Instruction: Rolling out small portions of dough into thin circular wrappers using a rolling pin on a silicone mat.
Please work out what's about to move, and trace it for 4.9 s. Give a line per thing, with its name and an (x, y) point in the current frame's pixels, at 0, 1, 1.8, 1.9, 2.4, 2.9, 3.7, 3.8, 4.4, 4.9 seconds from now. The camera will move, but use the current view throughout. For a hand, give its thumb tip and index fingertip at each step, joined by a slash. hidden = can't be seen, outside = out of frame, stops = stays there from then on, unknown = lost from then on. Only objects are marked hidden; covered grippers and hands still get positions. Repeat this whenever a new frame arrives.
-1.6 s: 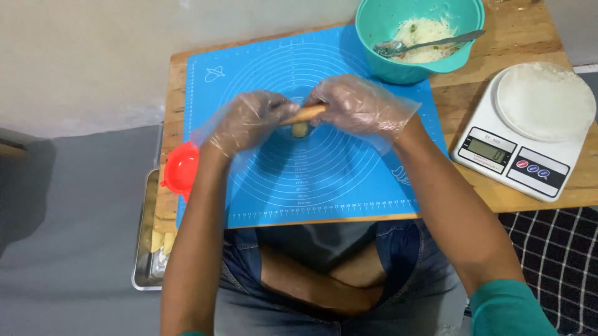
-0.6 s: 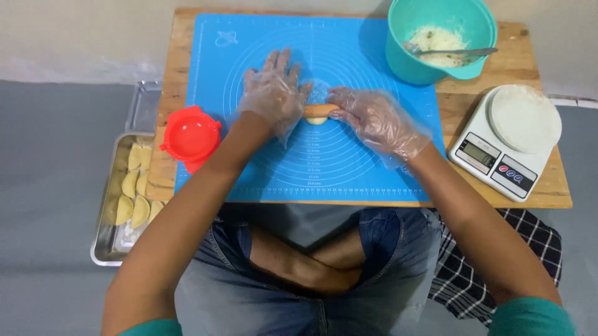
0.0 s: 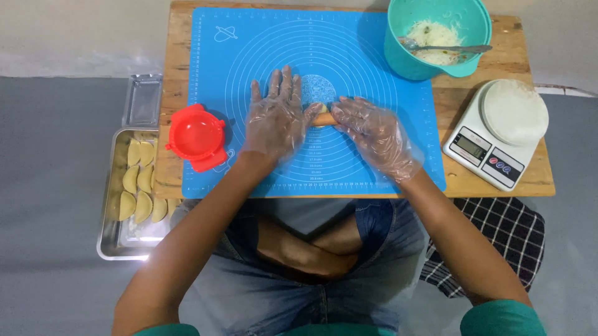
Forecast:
wooden rolling pin: (318, 119) (306, 96) (307, 83) (306, 85) (309, 98) (315, 127) (332, 128) (332, 125) (331, 132) (345, 160)
left hand: (317, 106)/(296, 79) (298, 54)/(278, 24) (293, 24)/(272, 9) (295, 34)/(273, 15) (298, 54)/(272, 31) (307, 97)/(283, 68) (325, 147)/(334, 117) (329, 137)/(333, 113) (315, 119)/(318, 109) (318, 94)/(319, 86)
right hand: (339, 129)/(330, 111) (309, 69)/(310, 39) (304, 40)/(311, 20) (305, 43)/(311, 18) (307, 68)/(317, 32) (312, 107)/(324, 68) (346, 135)/(349, 132) (349, 129)/(350, 124) (353, 135)/(346, 122) (383, 145)/(364, 147)

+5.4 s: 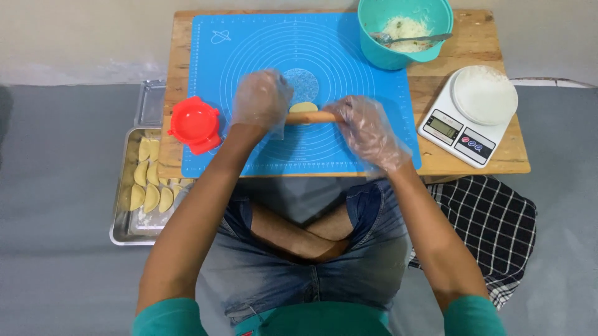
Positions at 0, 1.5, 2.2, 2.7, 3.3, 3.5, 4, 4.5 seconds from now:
wooden rolling pin: (311, 117) (311, 128) (307, 98) (306, 88) (322, 81) (325, 78) (347, 65) (328, 85)
small piece of pale dough: (303, 109) (303, 109) (303, 109) (303, 109) (316, 120) (308, 122) (306, 108) (304, 111)
left hand: (287, 85)/(281, 87) (308, 110)/(286, 86) (299, 51)/(277, 31) (297, 22)/(293, 30) (308, 123)/(324, 113) (311, 120)/(307, 107) (312, 98)/(311, 89) (293, 97)/(281, 96)
right hand: (336, 118)/(325, 111) (324, 127)/(324, 124) (309, 61)/(313, 42) (312, 36)/(314, 39) (340, 88)/(329, 77) (350, 100)/(337, 77) (357, 98)/(359, 72) (344, 102)/(344, 86)

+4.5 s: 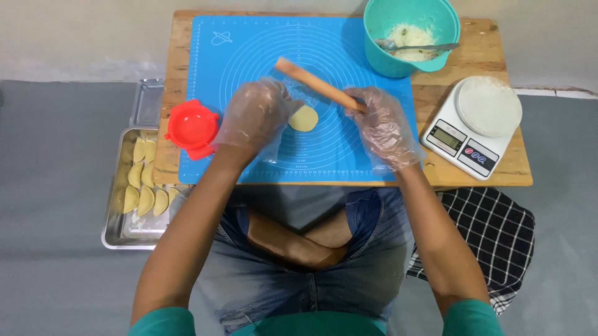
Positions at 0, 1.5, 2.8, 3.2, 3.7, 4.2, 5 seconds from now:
wooden rolling pin: (329, 91) (312, 133) (304, 143) (308, 117) (307, 105) (305, 87) (311, 74)
left hand: (293, 102)/(281, 101) (303, 99)/(281, 77) (300, 161)/(291, 133) (300, 105)/(297, 97) (301, 75)/(279, 47) (298, 44)/(278, 25) (312, 119)/(326, 102)
right hand: (345, 108)/(345, 92) (324, 145)/(320, 137) (315, 150)/(311, 128) (316, 120)/(315, 105) (305, 79)/(318, 54) (304, 43)/(314, 25) (334, 85)/(330, 67)

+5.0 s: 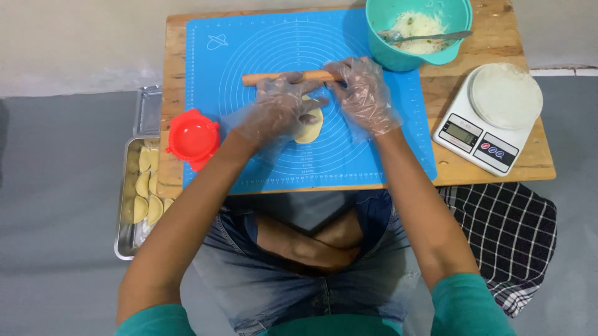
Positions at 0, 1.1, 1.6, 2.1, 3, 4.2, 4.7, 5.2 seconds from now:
wooden rolling pin: (307, 77) (312, 76) (310, 85) (309, 101) (310, 120) (309, 108) (307, 81) (306, 73)
small piece of pale dough: (309, 123) (314, 109) (307, 106) stops
left hand: (312, 123)/(325, 104) (318, 93)/(313, 92) (298, 83)/(291, 90) (297, 57)/(275, 36) (305, 90)/(280, 62) (299, 81)/(277, 56) (294, 52)/(281, 45) (283, 6)/outside
right hand: (333, 86)/(327, 67) (334, 82)/(331, 70) (336, 93)/(332, 78) (328, 99)/(324, 92) (334, 131)/(330, 124) (304, 74)/(312, 59) (303, 37)/(307, 21) (309, 2)/(311, 2)

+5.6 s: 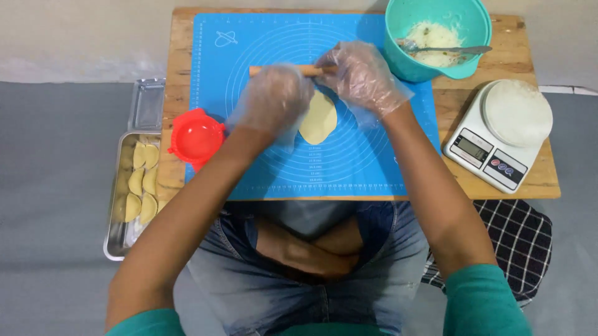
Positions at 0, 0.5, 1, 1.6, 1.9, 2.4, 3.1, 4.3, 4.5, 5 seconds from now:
wooden rolling pin: (314, 70) (315, 77) (315, 77) (315, 77) (310, 82) (312, 108) (316, 124) (321, 121) (316, 122) (306, 128)
small piece of pale dough: (318, 117) (318, 126) (324, 115) (321, 131) stops
left hand: (306, 76)/(294, 85) (315, 105)/(313, 104) (308, 119)/(307, 103) (292, 113)/(284, 98) (289, 82)/(284, 76) (301, 71)/(281, 55) (312, 93)/(284, 64) (342, 62)/(325, 45) (347, 64)/(323, 43) (333, 80)/(314, 45)
right hand: (321, 75)/(321, 63) (322, 108)/(318, 92) (335, 100)/(334, 103) (343, 83)/(342, 72) (340, 81)/(329, 74) (342, 110)/(331, 99) (350, 143)/(337, 122) (350, 146)/(341, 123) (338, 155)/(338, 128) (317, 170)/(320, 141)

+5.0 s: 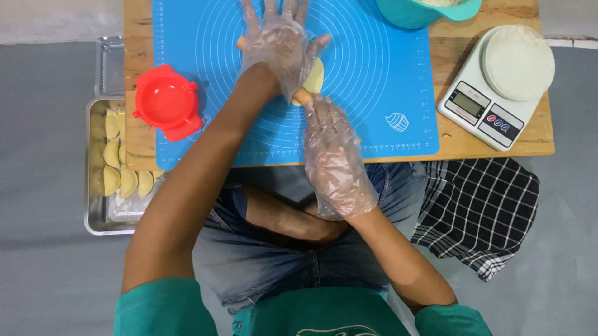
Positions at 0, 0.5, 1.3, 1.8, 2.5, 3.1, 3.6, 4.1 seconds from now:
wooden rolling pin: (294, 90) (296, 104) (317, 101) (322, 90) (327, 65) (343, 50) (310, 48) (285, 72)
left hand: (324, 35)/outside (313, 51)/(295, 11) (309, 53)/(301, 18) (335, 49)/(327, 14) (317, 46)/(311, 29) outside outside (279, 90)/(270, 95)
right hand: (307, 135)/(308, 102) (298, 154)/(298, 126) (344, 130)/(337, 108) (323, 96)/(330, 71) (328, 58)/(352, 18) (349, 55)/(350, 44) (343, 67)/(332, 47) (311, 51)/(299, 51)

